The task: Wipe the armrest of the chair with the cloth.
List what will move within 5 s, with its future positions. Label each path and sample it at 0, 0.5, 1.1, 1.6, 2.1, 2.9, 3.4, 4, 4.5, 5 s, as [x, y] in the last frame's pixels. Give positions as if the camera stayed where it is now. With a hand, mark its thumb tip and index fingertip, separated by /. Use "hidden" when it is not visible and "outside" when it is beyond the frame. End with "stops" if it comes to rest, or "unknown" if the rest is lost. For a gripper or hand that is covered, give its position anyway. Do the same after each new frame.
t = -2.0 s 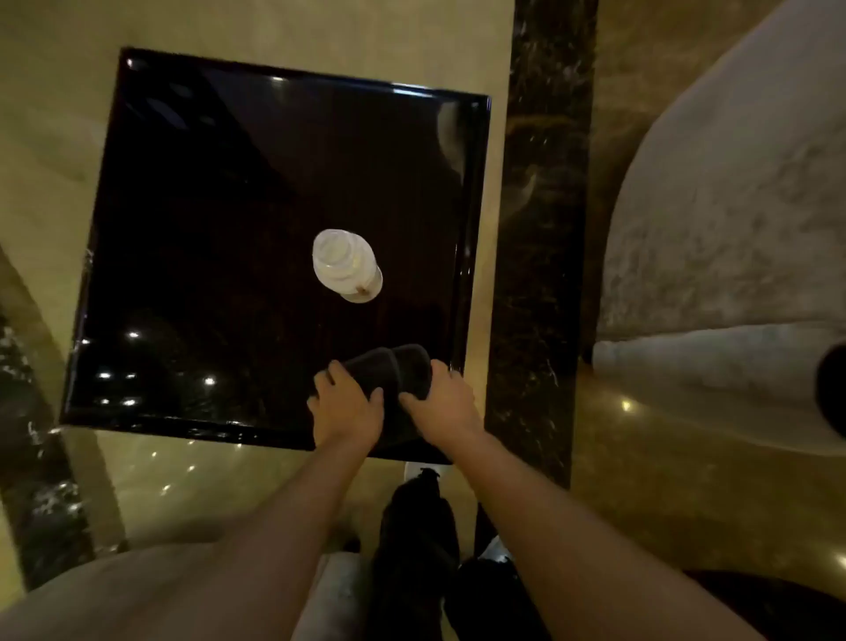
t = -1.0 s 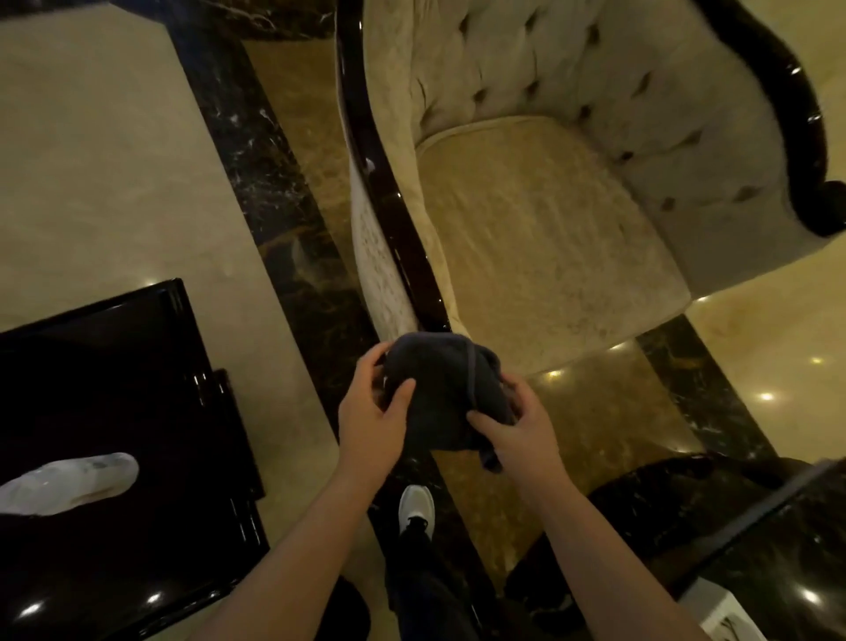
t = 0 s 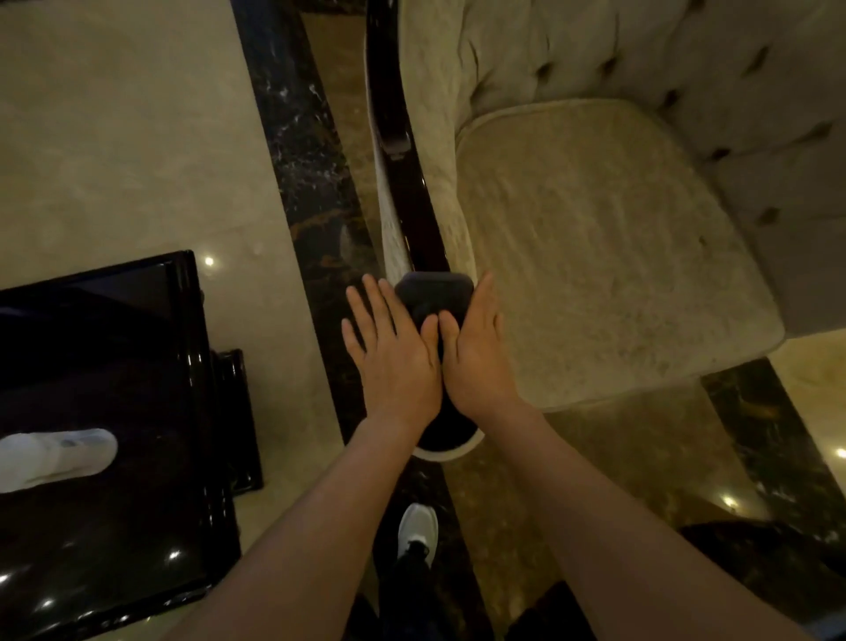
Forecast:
dark gray cloth: [435, 317] [440, 337] [379, 54] outside outside outside outside outside outside outside
left hand: [425, 317]/[380, 288] [431, 334]/[377, 313] [375, 42]/[326, 41] outside outside outside outside outside outside outside
right hand: [444, 313]/[484, 275] [450, 325]/[492, 282] [389, 41]/[430, 25] outside outside outside outside outside outside outside

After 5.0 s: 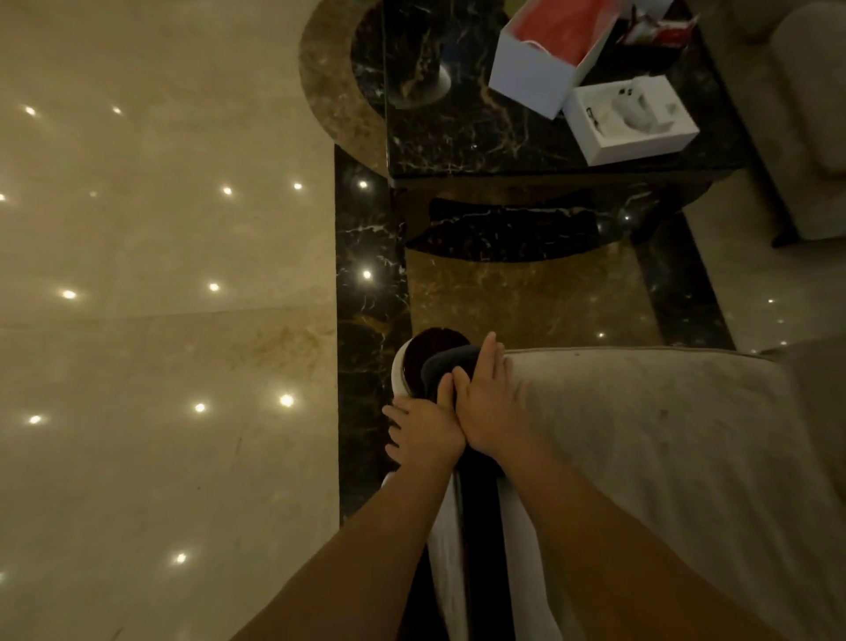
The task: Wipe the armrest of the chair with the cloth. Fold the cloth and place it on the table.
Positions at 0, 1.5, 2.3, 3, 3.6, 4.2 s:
dark gray cloth: [452, 375] [411, 328] [590, 100] outside outside outside
left hand: [441, 376]/[392, 400] [395, 276]/[396, 310] outside/[598, 35] outside outside outside
right hand: [456, 365]/[490, 332] [402, 336]/[406, 331] [646, 76]/[623, 103] outside outside outside

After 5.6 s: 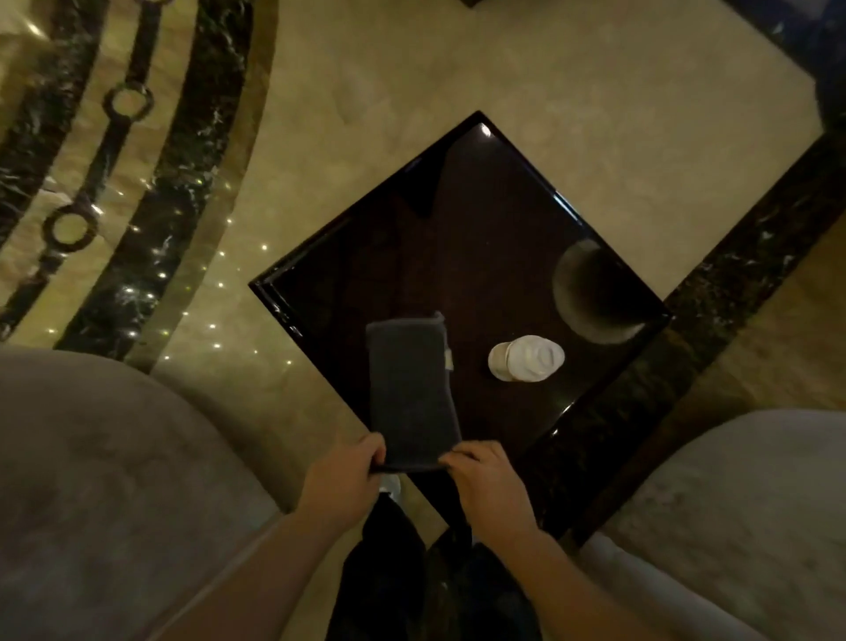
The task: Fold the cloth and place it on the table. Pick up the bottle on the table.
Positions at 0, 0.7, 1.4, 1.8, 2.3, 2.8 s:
white plastic bottle: [526, 359] [526, 359] [526, 359] [529, 359] [587, 390] [521, 388]
left hand: [372, 472]/[377, 464] [398, 418]/[392, 395] [516, 393]/[505, 333] [536, 381]/[535, 338] [596, 422]/[601, 375] [525, 411]/[532, 375]
right hand: [451, 469]/[438, 457] [427, 438]/[422, 394] [542, 413]/[558, 374] [532, 382]/[542, 340] [578, 414]/[594, 370] [515, 409]/[535, 370]

